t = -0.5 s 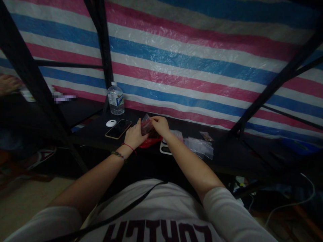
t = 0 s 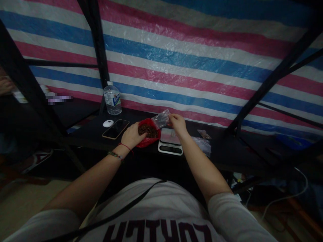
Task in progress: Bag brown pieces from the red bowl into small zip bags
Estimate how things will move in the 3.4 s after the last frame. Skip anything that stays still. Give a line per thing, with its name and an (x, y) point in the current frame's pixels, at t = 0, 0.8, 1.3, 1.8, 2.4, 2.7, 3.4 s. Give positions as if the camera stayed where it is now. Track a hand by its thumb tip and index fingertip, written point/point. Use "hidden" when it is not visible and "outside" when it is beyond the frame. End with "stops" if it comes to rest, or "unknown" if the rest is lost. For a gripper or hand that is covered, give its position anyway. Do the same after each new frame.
empty clear zip bag: (161, 119) (173, 134) stops
small zip bag filled with brown pieces: (204, 134) (204, 134) (203, 130) (204, 124) (164, 141) (163, 141) (163, 144)
left hand: (146, 133)/(142, 124) (146, 133)/(142, 125) (145, 132)/(142, 125) (147, 132)/(145, 126) (159, 142)/(156, 145) (162, 140)/(159, 143) (160, 147)/(160, 150)
right hand: (169, 116)/(167, 117) (187, 140)/(187, 133) (197, 132)/(199, 128) (204, 125)/(205, 122) (166, 144)/(161, 136) (160, 146)/(162, 144) (163, 147)/(166, 152)

